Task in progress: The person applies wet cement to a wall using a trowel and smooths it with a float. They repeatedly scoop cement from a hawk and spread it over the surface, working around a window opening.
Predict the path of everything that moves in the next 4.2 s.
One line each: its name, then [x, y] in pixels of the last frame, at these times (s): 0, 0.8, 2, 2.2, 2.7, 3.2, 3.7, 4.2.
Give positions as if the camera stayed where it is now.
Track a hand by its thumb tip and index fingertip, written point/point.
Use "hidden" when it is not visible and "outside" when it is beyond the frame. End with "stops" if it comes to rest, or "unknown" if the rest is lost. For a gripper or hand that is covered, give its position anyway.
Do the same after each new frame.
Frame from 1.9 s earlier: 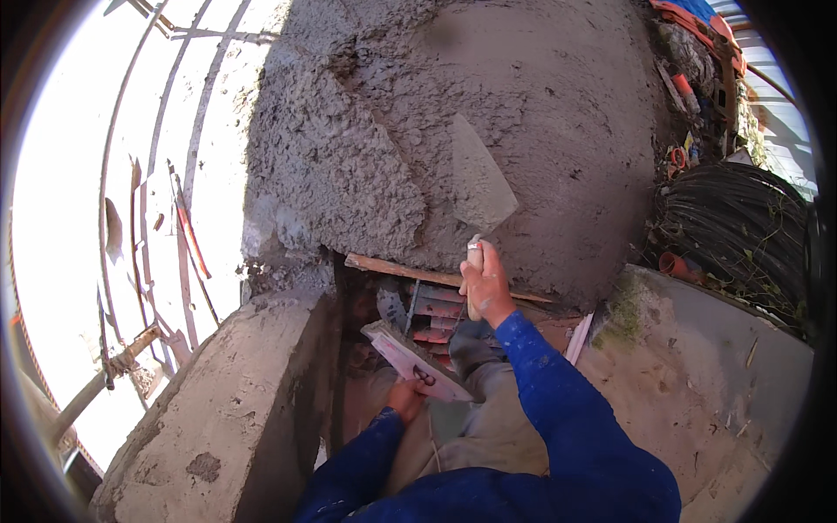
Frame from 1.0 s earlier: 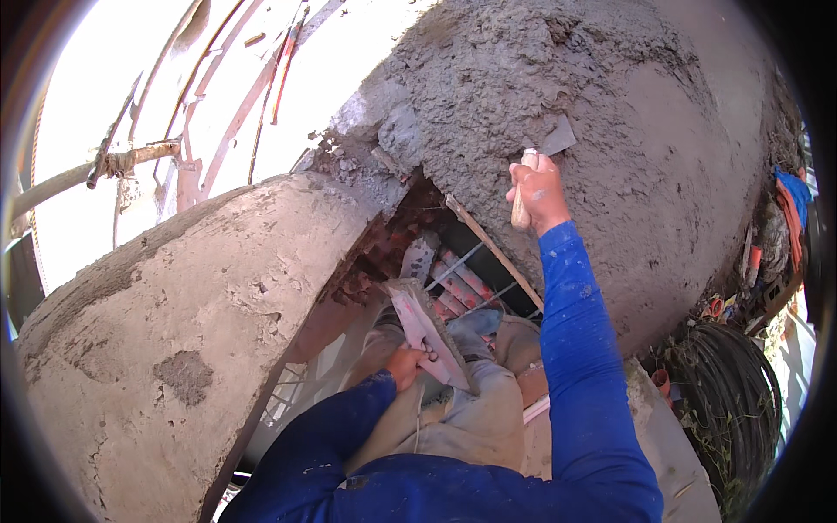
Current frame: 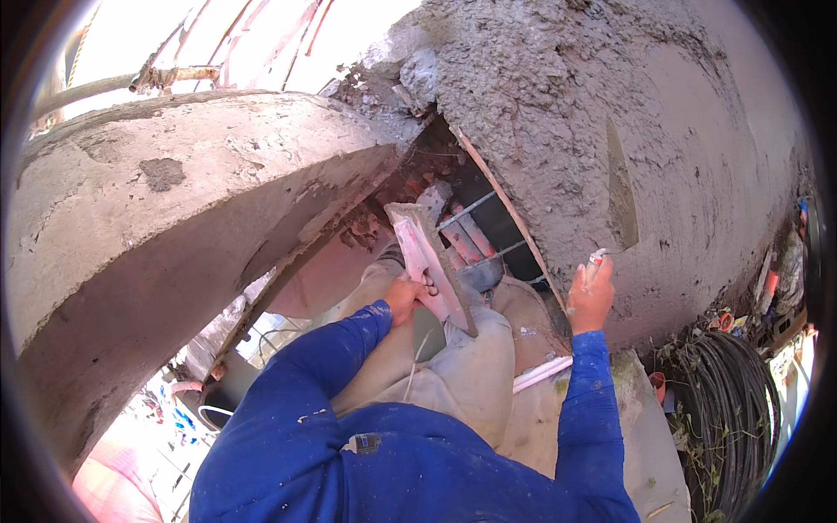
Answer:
pointed steel trowel with wooden handle: [621, 209] [594, 248] [582, 278] [577, 282] [575, 277] [561, 270] [563, 275] [570, 285]
orange rectangular plastering float: [430, 268] [381, 156] [388, 162] [394, 165] [368, 148] [347, 147] [332, 146] [321, 144]
left hand: [425, 289]/[427, 275] [346, 164]/[354, 153] [356, 183]/[366, 169] [363, 187]/[367, 174] [340, 176]/[347, 165] [327, 175]/[331, 163] [312, 181]/[317, 151] [298, 176]/[303, 145]
right hand: [579, 268]/[599, 253] [568, 296]/[584, 280] [548, 321]/[560, 308] [545, 322]/[558, 311] [517, 302]/[532, 295] [503, 294]/[517, 290] [506, 294]/[517, 288] [514, 297]/[523, 290]

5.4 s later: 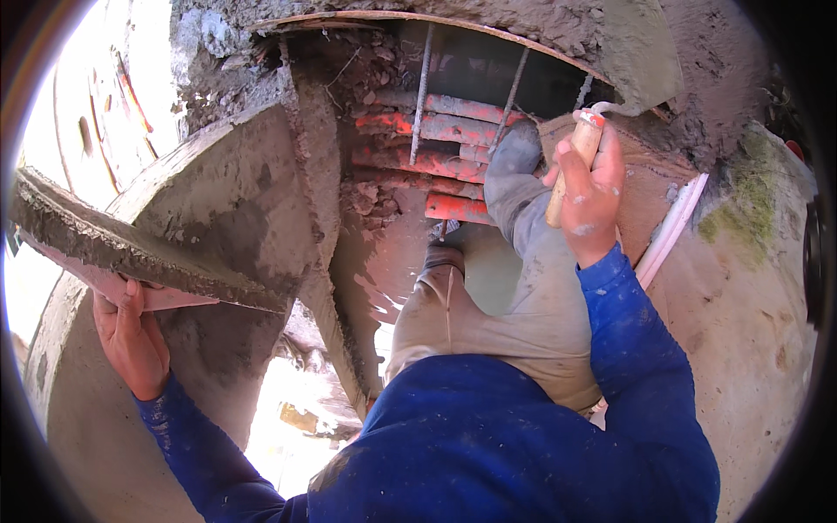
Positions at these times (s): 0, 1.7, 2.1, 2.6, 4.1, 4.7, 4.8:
pointed steel trowel with wooden handle: [638, 68] [659, 86] [643, 90] [633, 130] [523, 127] [462, 134] [467, 114]
orange rectangular plastering float: [146, 255] [372, 217] [388, 200] [400, 189] [392, 169] stops
left hand: [127, 281]/[123, 259] [378, 226]/[369, 212] [398, 210]/[381, 195] [407, 199]/[400, 190] [364, 271]/[365, 262] [395, 308]/[394, 300] [406, 310]/[403, 301]
right hand: [563, 141]/[572, 118] [559, 171]/[575, 145] [553, 185]/[567, 156] [546, 218]/[564, 187] [483, 229]/[492, 213] [466, 177]/[470, 175] [470, 151]/[471, 151]

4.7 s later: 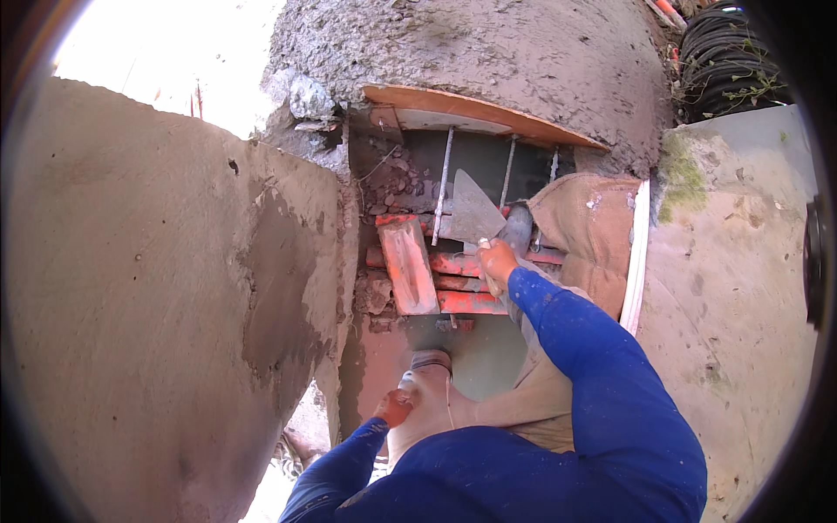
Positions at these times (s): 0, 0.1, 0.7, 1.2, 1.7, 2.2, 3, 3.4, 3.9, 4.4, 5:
pointed steel trowel with wooden handle: [472, 216] [472, 205] [465, 184] [463, 179] [469, 173] [454, 180] [460, 177] [452, 184] [486, 191] [449, 176] [448, 176]
left hand: [409, 402]/[407, 397] [421, 403]/[417, 396] [445, 397]/[436, 390] [451, 390]/[441, 384] [451, 388]/[441, 381] [444, 391]/[434, 385] [430, 392]/[423, 386] [424, 398]/[416, 391] [429, 396]/[422, 389] stops
right hand: [478, 251]/[480, 251] [477, 235]/[477, 236] [461, 210]/[460, 210] [460, 201]/[462, 207] [462, 199]/[464, 201] [457, 218]/[459, 209] [471, 218]/[468, 206] [453, 218]/[452, 211] [475, 215]/[481, 213] [478, 212]/[475, 196] [478, 219]/[477, 203]

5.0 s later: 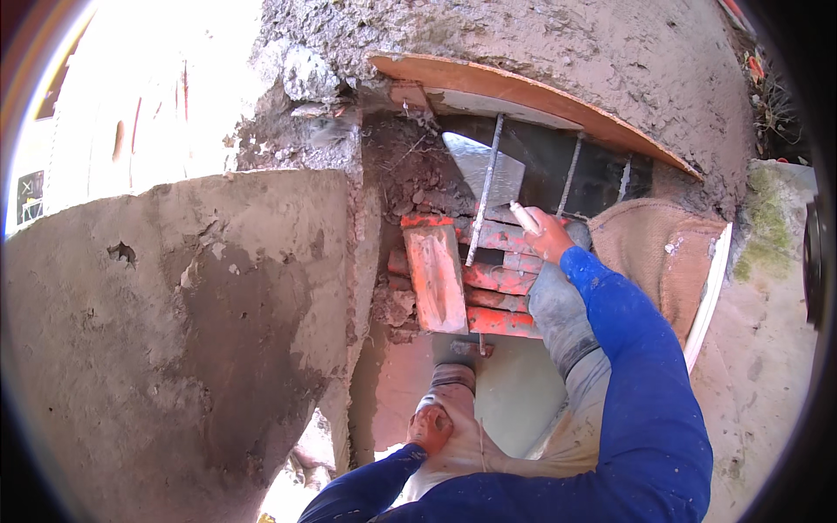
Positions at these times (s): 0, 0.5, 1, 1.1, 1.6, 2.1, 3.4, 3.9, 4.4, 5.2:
pointed steel trowel with wooden handle: [492, 177] [486, 174] [531, 178] [531, 176] [517, 178] [525, 173] [528, 171] [483, 173] [532, 204] [555, 234]
left hand: [450, 425]/[443, 416] [447, 426]/[441, 418] [449, 426]/[443, 417] [449, 425]/[443, 416] [450, 426]/[444, 418] [450, 426]/[444, 417] [454, 426]/[446, 417] [454, 425]/[447, 417] [449, 414]/[442, 406] [369, 425]/[367, 412]
right hand: [525, 234]/[525, 213] [514, 220]/[514, 208] [532, 213]/[537, 207] [528, 209]/[533, 203] [540, 230]/[545, 214] [529, 204]/[535, 194] [533, 217]/[539, 201] [531, 226]/[529, 203] [571, 238]/[573, 227] [600, 299]/[593, 284]

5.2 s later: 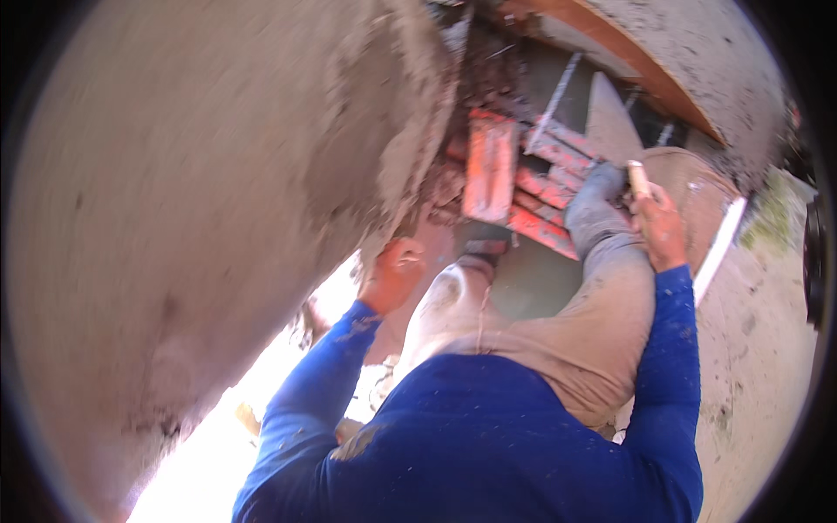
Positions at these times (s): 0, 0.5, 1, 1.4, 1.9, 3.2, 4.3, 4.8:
pointed steel trowel with wooden handle: [615, 135] [587, 104] [572, 119] [575, 131] [668, 74] [565, 96] [570, 81] [447, 20]
left hand: [416, 267]/[418, 254] [377, 335]/[373, 327] [385, 318]/[386, 310] [376, 313]/[377, 306] [392, 317]/[392, 307] [338, 188]/[341, 161] [370, 218]/[357, 187] [260, 321]/[191, 296]
right hand: [641, 194]/[636, 185] [623, 175]/[618, 161] [595, 196]/[595, 177] [567, 212]/[582, 180] [646, 185]/[648, 177] [565, 132]/[569, 128] [601, 147]/[603, 136] [485, 57]/[484, 55]

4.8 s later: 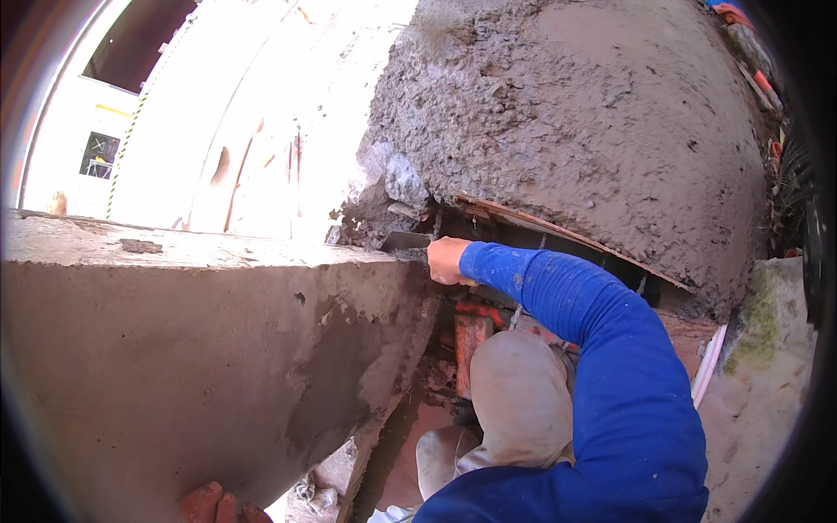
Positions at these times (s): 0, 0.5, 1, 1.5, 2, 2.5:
pointed steel trowel with wooden handle: [409, 243] [403, 232] [380, 214] [339, 196] [370, 202] [374, 240]
left hand: [256, 502]/[221, 487] [238, 508]/[224, 498] [233, 491]/[216, 487] [230, 482]/[210, 483] [231, 479]/[209, 485] [219, 477]/[215, 489]
right hand: [444, 277]/[444, 273] [431, 265]/[421, 250] [369, 231]/[370, 222] [332, 215]/[332, 208] [323, 158]/[336, 154] [353, 214]/[358, 211]

